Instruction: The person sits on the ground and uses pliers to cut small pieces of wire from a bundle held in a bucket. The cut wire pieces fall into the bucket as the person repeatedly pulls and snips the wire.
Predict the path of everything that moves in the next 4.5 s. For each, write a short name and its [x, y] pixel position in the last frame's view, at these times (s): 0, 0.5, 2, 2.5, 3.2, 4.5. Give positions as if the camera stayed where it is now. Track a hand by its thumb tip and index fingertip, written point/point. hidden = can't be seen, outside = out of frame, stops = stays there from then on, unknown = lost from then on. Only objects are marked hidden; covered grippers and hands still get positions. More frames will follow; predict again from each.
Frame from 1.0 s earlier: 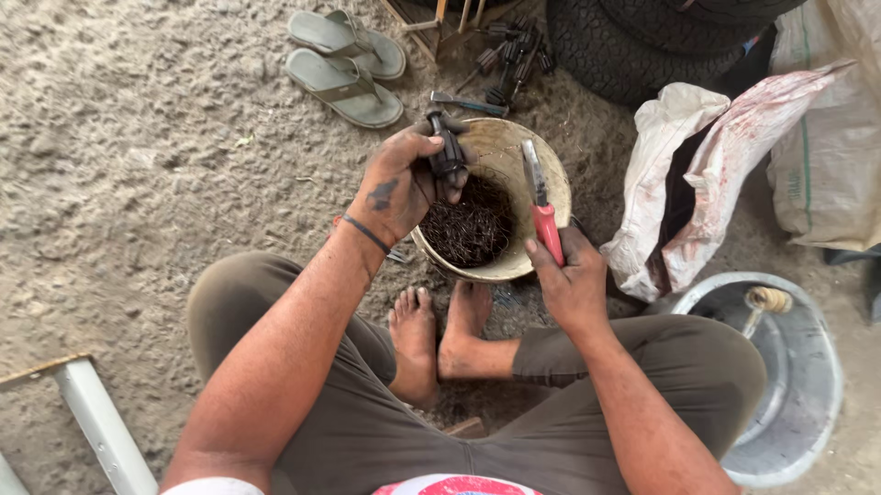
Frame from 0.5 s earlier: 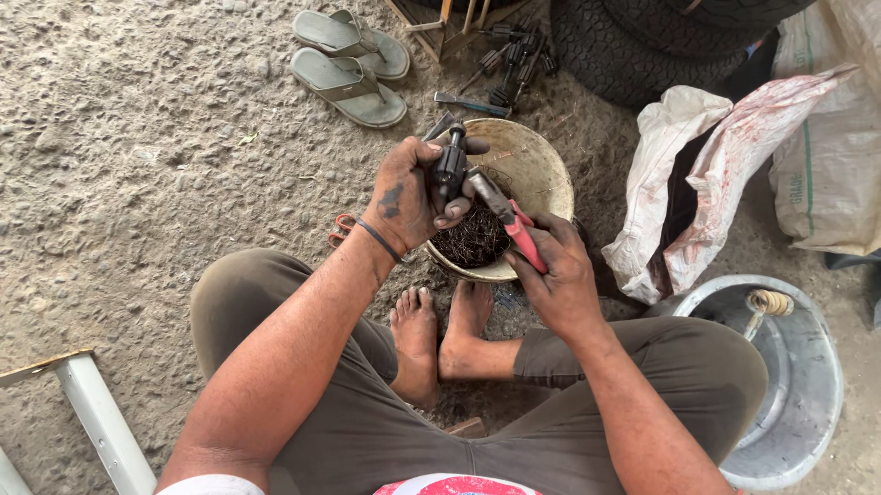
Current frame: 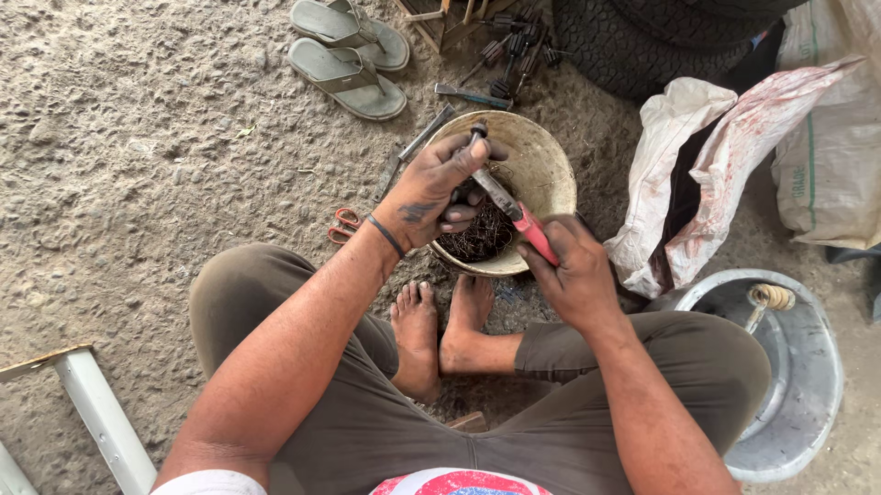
red-handled pliers: [519, 216] [555, 197] [556, 199] [546, 202] [517, 197] [519, 219]
small black motor armature with wire windings: [464, 168] [494, 183] [484, 177] [459, 151] [471, 156] [446, 190]
left hand: [476, 143]/[499, 156] [514, 219]/[514, 171] [494, 180]/[496, 165] [477, 161]/[462, 129] [483, 168]/[475, 117] [441, 145]/[451, 149]
right hand: [522, 247]/[539, 237] [543, 234]/[545, 237] [542, 237]/[547, 239] [538, 238]/[540, 237] [518, 243]/[523, 220] [524, 255]/[543, 260]

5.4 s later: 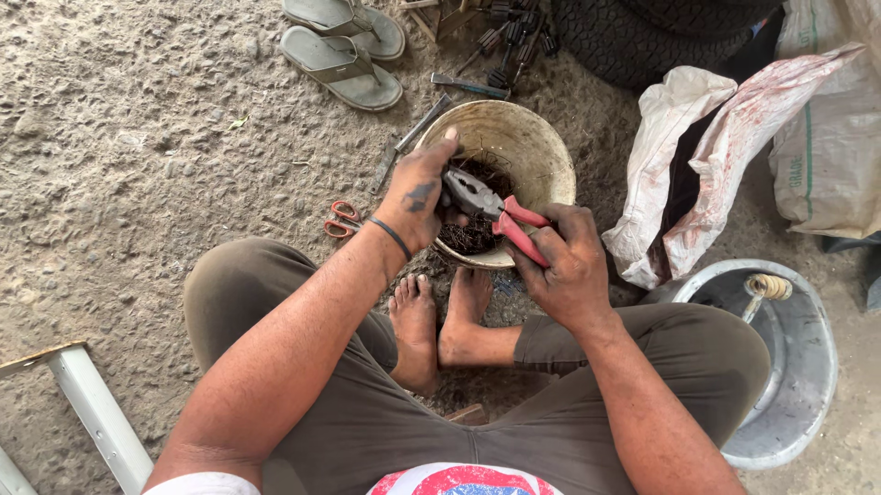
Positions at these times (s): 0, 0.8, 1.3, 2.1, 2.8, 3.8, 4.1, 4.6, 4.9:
red-handled pliers: [498, 213] [517, 202] [513, 211] [585, 169] [497, 228] [657, 158] [580, 180] [545, 198] [543, 199]
small black motor armature with wire windings: [446, 186] [477, 163] [467, 174] [465, 192] [440, 160] [483, 150] [480, 154] [476, 159] [476, 163]
left hand: [451, 127]/[465, 147] [507, 183]/[509, 122] [492, 208]/[505, 152] [462, 179]/[483, 148] [435, 133]/[446, 115] [485, 181]/[494, 130] [490, 183]/[486, 138] [497, 188]/[485, 138] [501, 193]/[476, 142]
right hand: [511, 250]/[531, 235] [518, 241]/[531, 243] [526, 250]/[541, 251] [566, 219]/[560, 221] [531, 263]/[520, 274] [621, 218]/[621, 224] [561, 234]/[556, 217] [540, 246]/[542, 216] [537, 245]/[539, 215]

